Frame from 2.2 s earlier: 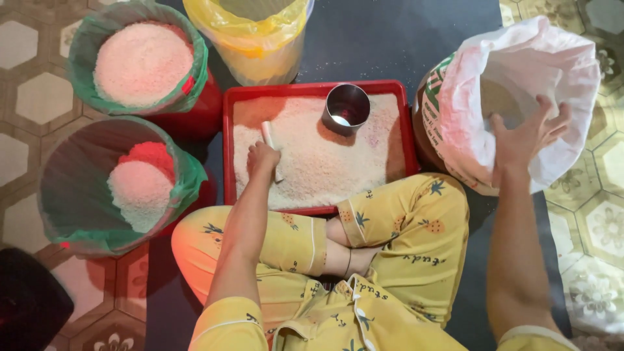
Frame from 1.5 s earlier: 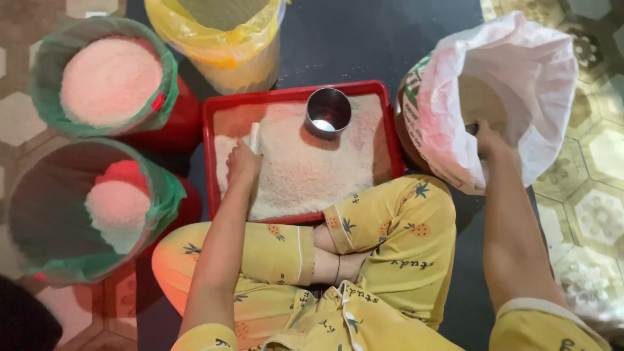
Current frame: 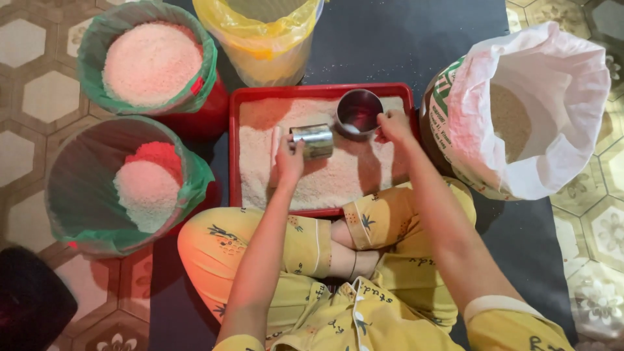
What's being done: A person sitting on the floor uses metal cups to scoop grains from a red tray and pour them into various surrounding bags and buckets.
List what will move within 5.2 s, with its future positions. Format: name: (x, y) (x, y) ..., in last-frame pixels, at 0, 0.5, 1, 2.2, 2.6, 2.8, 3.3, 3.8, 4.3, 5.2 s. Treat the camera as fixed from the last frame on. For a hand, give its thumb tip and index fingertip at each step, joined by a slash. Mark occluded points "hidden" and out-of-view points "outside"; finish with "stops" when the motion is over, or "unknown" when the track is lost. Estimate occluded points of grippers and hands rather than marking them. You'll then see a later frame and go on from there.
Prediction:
large steel cup: (359, 114) (351, 128) (352, 131) (370, 111) (346, 101) (352, 101) (381, 127) stops
small metal can: (311, 142) (308, 143) (302, 130) (317, 140) (314, 142) (314, 142) (314, 142) (314, 142) (315, 140) (235, 155)
white leveling stick: (276, 154) (276, 154) (276, 154) (276, 154) (275, 152) (275, 152) (274, 150) (302, 117) (327, 172) (327, 172)
left hand: (302, 142)/(296, 138) (296, 141)/(291, 142) (293, 130)/(287, 131) (325, 154)/(328, 149) (290, 143)/(288, 133) (276, 154)/(264, 150) (273, 154)/(267, 151) (296, 131)/(295, 117) (325, 166)/(323, 144) (257, 157)/(204, 140)
right hand: (373, 120)/(378, 126) (357, 144)/(373, 134) (351, 140)/(368, 107) (349, 138)/(389, 104) (327, 130)/(354, 100) (336, 134)/(358, 103) (361, 144)/(390, 121) stops

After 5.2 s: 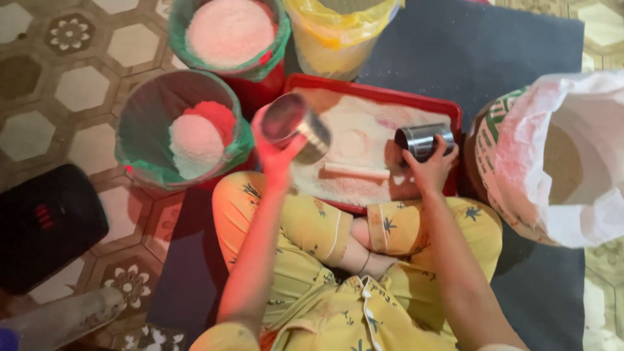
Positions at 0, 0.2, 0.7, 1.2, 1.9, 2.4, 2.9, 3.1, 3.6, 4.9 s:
large steel cup: (424, 141) (424, 146) (421, 146) (422, 145) (418, 142) (406, 151) (411, 118) (397, 114) (415, 135) (428, 154)
small metal can: (295, 128) (188, 172) (96, 130) (163, 117) (344, 134) (350, 141) (361, 142) (358, 143) (358, 143) (344, 133)
white leveling stick: (357, 172) (357, 172) (357, 172) (357, 172) (357, 172) (357, 172) (357, 172) (357, 172) (366, 176) (370, 177)
left hand: (311, 137)/(268, 110) (211, 170)/(150, 144) (121, 135)/(123, 97) (174, 138)/(166, 86) (345, 137)/(336, 131) (366, 153)/(360, 148) (358, 167)/(361, 147) (348, 175)/(345, 164) (352, 184)/(352, 170) (361, 143)/(318, 117)
right hand: (401, 155)/(435, 138) (399, 156)/(435, 139) (403, 157)/(434, 140) (401, 161)/(435, 138) (392, 154)/(426, 137) (398, 150)/(428, 144) (386, 146)/(423, 117) (380, 145)/(404, 113) (394, 161)/(419, 134) (403, 165)/(437, 149)

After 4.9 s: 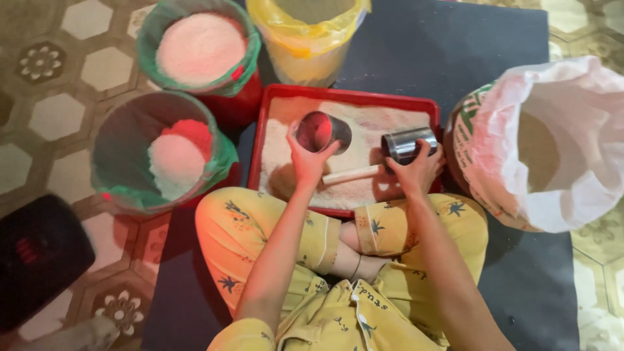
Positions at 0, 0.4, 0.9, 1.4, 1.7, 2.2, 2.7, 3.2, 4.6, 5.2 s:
large steel cup: (409, 146) (409, 145) (409, 144) (407, 142) (406, 143) (409, 135) (375, 141) (402, 137) (412, 143) (413, 148)
small metal can: (323, 134) (108, 225) (130, 191) (102, 174) (160, 127) (334, 132) (331, 143) (342, 137) (345, 143) (345, 143)
white leveling stick: (353, 175) (353, 175) (353, 175) (353, 175) (353, 175) (353, 175) (353, 175) (353, 175) (347, 157) (360, 165)
left hand: (341, 142)/(296, 120) (149, 231)/(65, 207) (147, 216)/(113, 164) (115, 172)/(118, 142) (185, 151)/(146, 84) (347, 133)/(323, 123) (346, 147)/(337, 151) (354, 150)/(351, 151) (336, 163)/(333, 153) (348, 171)/(347, 159)
right hand: (387, 159)/(418, 140) (390, 158)/(418, 140) (391, 157)/(418, 138) (389, 156)/(416, 137) (387, 157)/(414, 137) (384, 148)/(416, 131) (361, 150)/(389, 131) (401, 142)/(430, 132) (390, 159)/(423, 139) (392, 156)/(426, 142)

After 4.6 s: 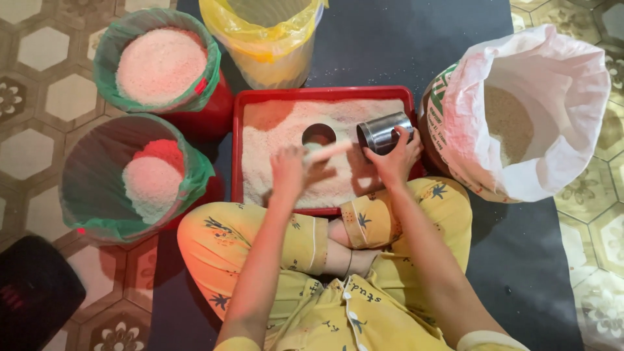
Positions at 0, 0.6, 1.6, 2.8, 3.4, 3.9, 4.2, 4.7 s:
large steel cup: (384, 133) (386, 137) (385, 137) (382, 136) (383, 135) (372, 133) (354, 139) (372, 121)
small metal can: (318, 141) (318, 141) (164, 207) (110, 173) (235, 117) (305, 137) (314, 150) (322, 141)
white leveling stick: (323, 154) (337, 161) (332, 172) stops
left hand: (314, 162)/(309, 152) (325, 168)/(323, 156) (183, 212)/(111, 201) (141, 182)/(87, 146) (255, 135)/(206, 79) (313, 142)/(306, 137) (318, 148)/(313, 145) (333, 153)/(335, 150)
right hand: (365, 151)/(395, 127) (367, 148)/(398, 129) (365, 149)/(396, 129) (365, 148)/(395, 128) (365, 152)/(394, 127) (350, 150)/(378, 126) (340, 151)/(367, 128) (357, 139)/(390, 110)

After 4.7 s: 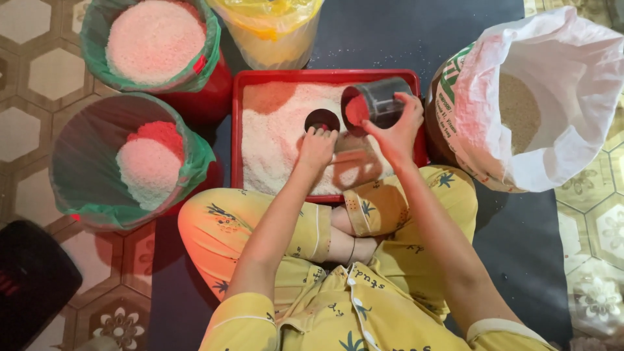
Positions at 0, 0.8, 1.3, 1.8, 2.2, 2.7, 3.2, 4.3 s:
large steel cup: (375, 104) (350, 92) (376, 123) (385, 120) (384, 119) (380, 121) (376, 121) (385, 113)
small metal can: (322, 126) (320, 127) (320, 127) (320, 127) (320, 126) (270, 132) (90, 202) (326, 101)
white leveling stick: (341, 156) (338, 156) (325, 122) (334, 142) (333, 158) stops
left hand: (332, 138)/(334, 136) (323, 158)/(324, 156) (316, 137)/(310, 125) (322, 151)/(320, 136) (338, 142)/(306, 107) (294, 140)/(233, 124) (126, 212)/(51, 182) (333, 128)/(321, 73)
right hand: (359, 123)/(394, 93) (342, 125)/(346, 92) (365, 137)/(398, 111) (382, 122)/(412, 119) (388, 118)/(412, 121) (389, 119)/(406, 123) (391, 125)/(398, 123) (450, 295)/(460, 293)

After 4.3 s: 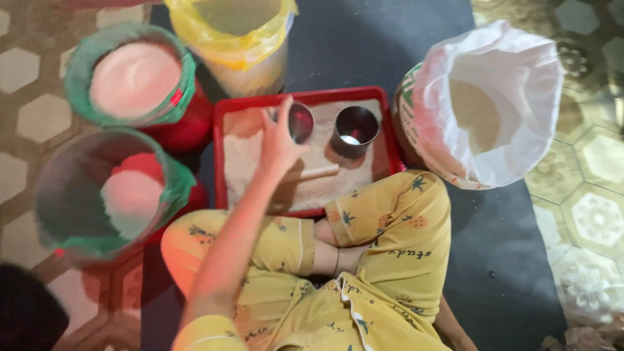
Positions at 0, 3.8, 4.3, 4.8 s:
small metal can: (295, 123) (310, 144) (311, 144) (302, 143)
left hand: (305, 147)/(288, 98) (313, 158)/(305, 128) (315, 158)/(307, 128) (312, 159)/(302, 133)

